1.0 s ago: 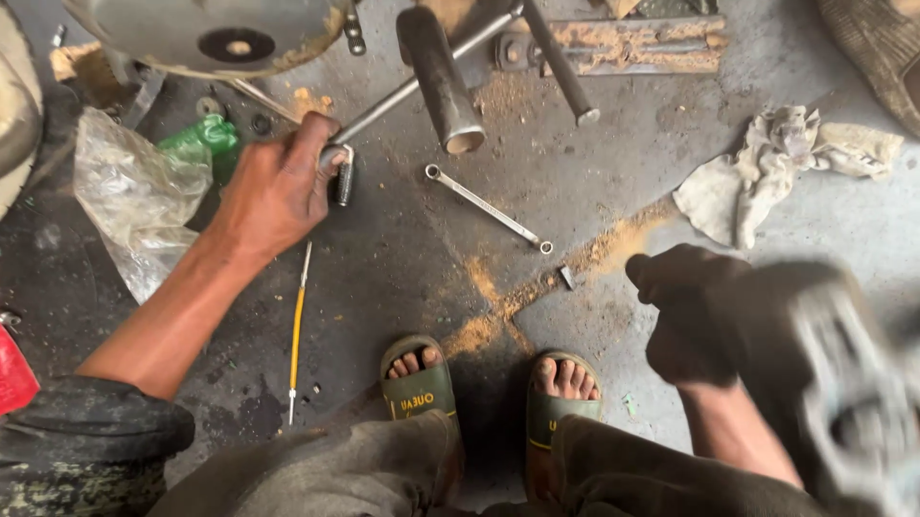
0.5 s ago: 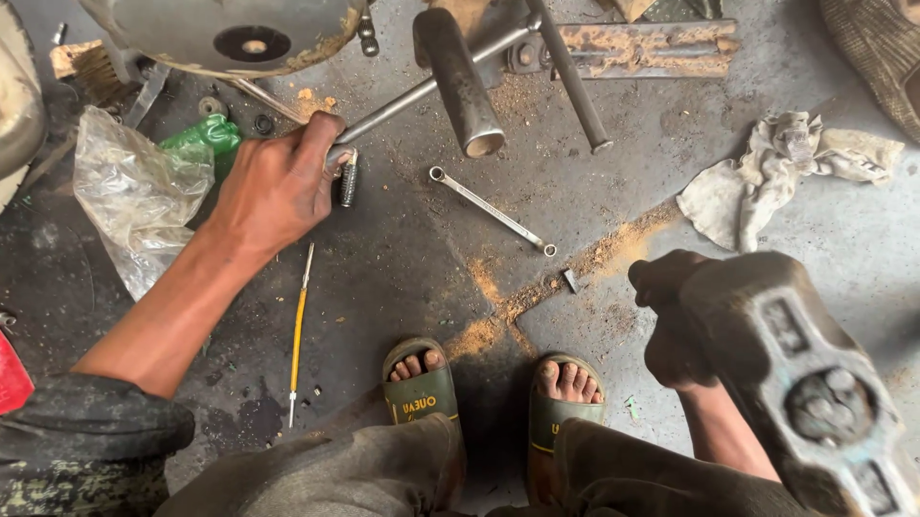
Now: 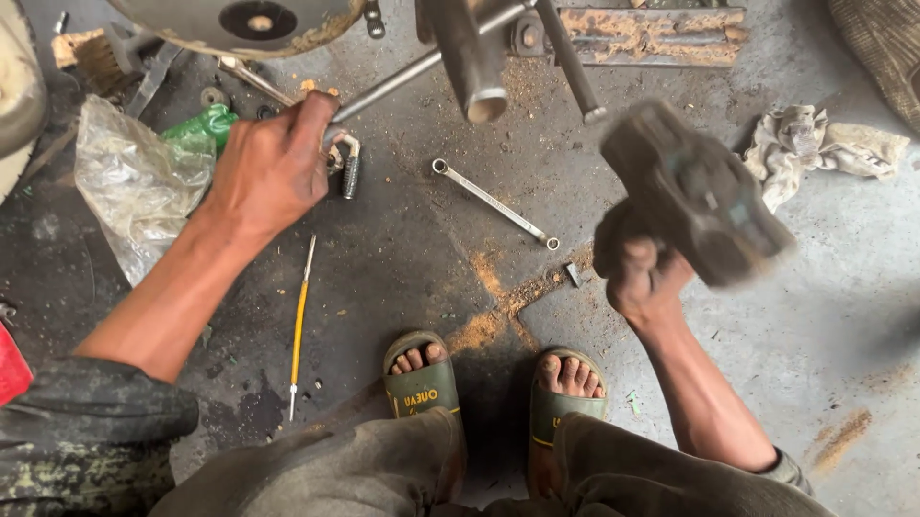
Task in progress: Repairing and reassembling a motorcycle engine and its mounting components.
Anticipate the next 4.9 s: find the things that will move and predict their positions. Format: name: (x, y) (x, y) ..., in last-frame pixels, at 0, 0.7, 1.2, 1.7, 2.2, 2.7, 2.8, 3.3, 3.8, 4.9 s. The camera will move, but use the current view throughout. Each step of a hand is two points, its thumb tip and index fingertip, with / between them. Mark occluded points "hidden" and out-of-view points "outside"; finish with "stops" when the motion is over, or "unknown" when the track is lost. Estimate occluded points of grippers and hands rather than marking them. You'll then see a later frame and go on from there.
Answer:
short sledge hammer: (687, 198) (742, 332) (708, 266) (715, 373) (716, 232) (742, 332) (775, 363) (733, 246) (774, 386) (627, 225)
T-handle socket wrench: (420, 66) (405, 74) (401, 68) (404, 73) (407, 72) (411, 74) (411, 69) (415, 73) (419, 74) (414, 219)
left hand: (305, 131)/(321, 112) (305, 134)/(313, 110) (301, 132)/(316, 105) (307, 135)/(323, 104) (318, 129)/(328, 105) (322, 129)/(329, 104) (317, 124)/(327, 103) (341, 129)/(346, 104) (344, 122)/(349, 105) (459, 158)/(445, 73)
right hand: (630, 239)/(612, 237) (684, 341)/(624, 287) (651, 267)/(618, 258) (611, 273)/(599, 251) (615, 259)/(613, 249) (682, 337)/(638, 292) (696, 342)/(646, 310) (664, 276)/(632, 253) (655, 281)/(633, 238) (618, 251)/(610, 255)

